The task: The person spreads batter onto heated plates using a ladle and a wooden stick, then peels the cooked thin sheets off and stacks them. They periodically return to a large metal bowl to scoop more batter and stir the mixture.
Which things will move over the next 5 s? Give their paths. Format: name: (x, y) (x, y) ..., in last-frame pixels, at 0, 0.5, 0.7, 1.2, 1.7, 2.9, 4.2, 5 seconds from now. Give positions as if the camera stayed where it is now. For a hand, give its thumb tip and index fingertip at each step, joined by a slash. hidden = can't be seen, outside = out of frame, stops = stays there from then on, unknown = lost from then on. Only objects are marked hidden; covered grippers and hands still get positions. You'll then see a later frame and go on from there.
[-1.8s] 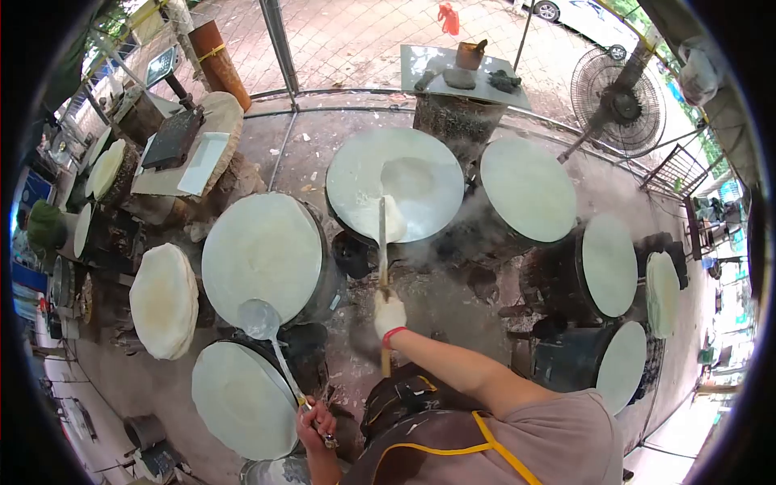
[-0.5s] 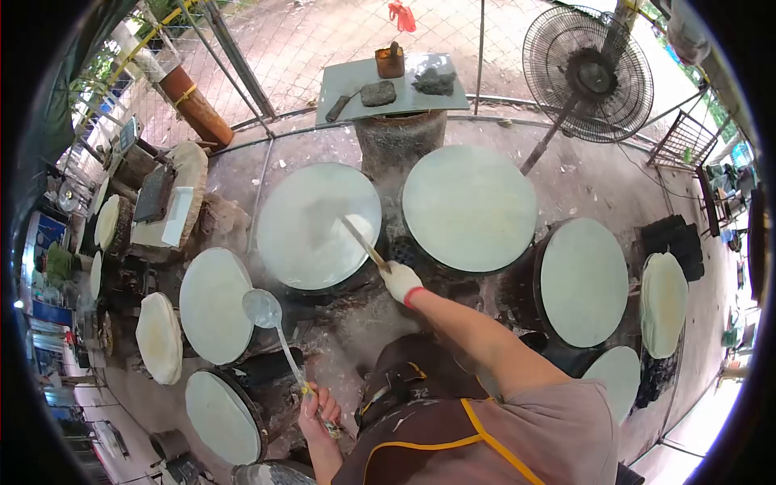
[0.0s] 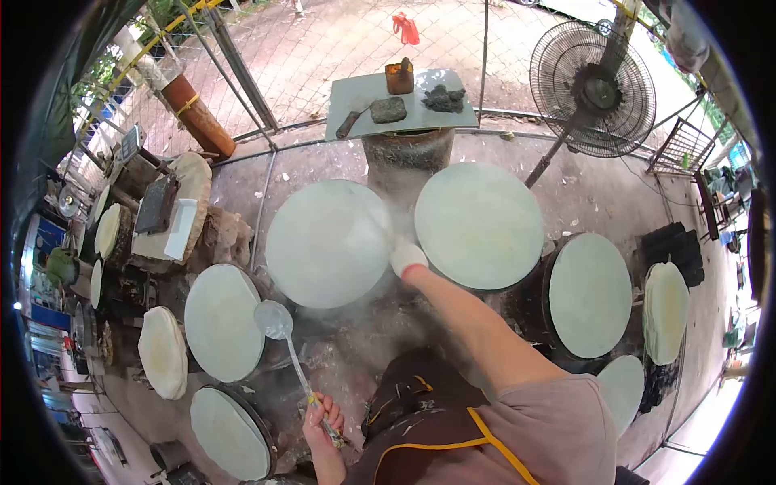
metal ladle: (296, 361) (281, 363) (285, 360) (306, 355) (321, 356) (269, 411) outside outside
long wooden spreading stick: (388, 238) (363, 255) (382, 288) (371, 247) (359, 258) (338, 336) (203, 404) (190, 366)
thin round cooked sheet: (229, 433) (229, 433) (229, 433) (229, 433) (229, 433) (229, 433) (227, 439) (211, 404)
left hand: (317, 407)/(318, 398) (304, 405)/(304, 394) (305, 403)/(306, 394) (322, 392)/(322, 386) (336, 385)/(338, 385) (289, 433)/(294, 432) outside outside
right hand: (391, 245)/(395, 243) (369, 265)/(373, 258) (388, 302)/(391, 295) (370, 255)/(374, 252) (372, 259)/(371, 254) (351, 347)/(347, 337) (210, 416)/(217, 408) (193, 379)/(198, 373)

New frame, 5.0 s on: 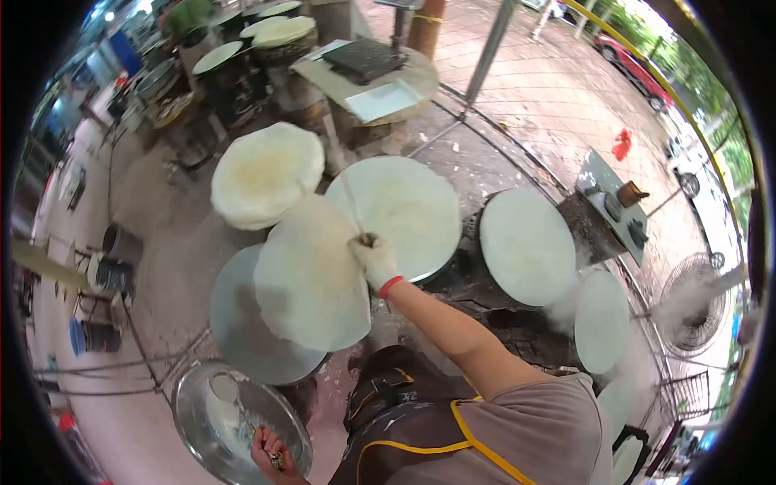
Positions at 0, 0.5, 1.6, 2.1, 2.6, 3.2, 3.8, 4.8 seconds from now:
metal ladle: (246, 416) (291, 358) (235, 414) (234, 415) (233, 453) (256, 464) (234, 436) (217, 471)
long wooden spreading stick: (360, 228) (459, 176) (196, 101) (261, 209) (223, 295) (232, 396) (235, 417) (222, 453)
thin round cooked sheet: (313, 276) (393, 218) (272, 165) (261, 170) (258, 178) stops
thin round cooked sheet: (401, 215) hidden (266, 166) hidden hidden hidden hidden hidden
left hand: (257, 432)/(262, 440) (299, 388)/(307, 379) (250, 429)/(252, 424) (248, 426)/(250, 422) (251, 463)/(256, 461) (271, 466)/(271, 469) (249, 442)/(251, 444) (235, 474)/(237, 475)
right hand: (352, 244)/(356, 241) (455, 197)/(466, 193) (229, 111)/(233, 99) (276, 201)/(274, 199) (246, 305)/(232, 288) (234, 397)/(237, 390) (241, 419)/(241, 412) (224, 455)/(224, 450)

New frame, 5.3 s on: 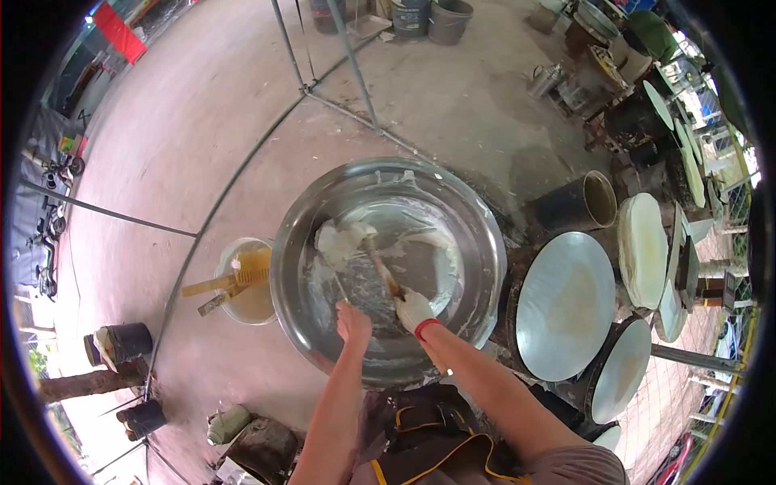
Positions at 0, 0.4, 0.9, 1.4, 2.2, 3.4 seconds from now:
metal ladle: (338, 281) (323, 310) (347, 305) (423, 289) (418, 279) (417, 280)
long wooden spreading stick: (398, 292) (393, 309) (398, 318) (461, 336) (456, 319) (449, 307)
left hand: (355, 312)/(345, 309) (339, 345)/(328, 342) (362, 340)/(361, 340) (419, 328)/(412, 326) (416, 321)/(416, 320) (413, 313)/(405, 322)
right hand: (397, 298)/(399, 292) (401, 322)/(401, 309) (402, 329)/(395, 320) (465, 337)/(457, 332) (459, 331)/(454, 319) (454, 321)/(449, 311)

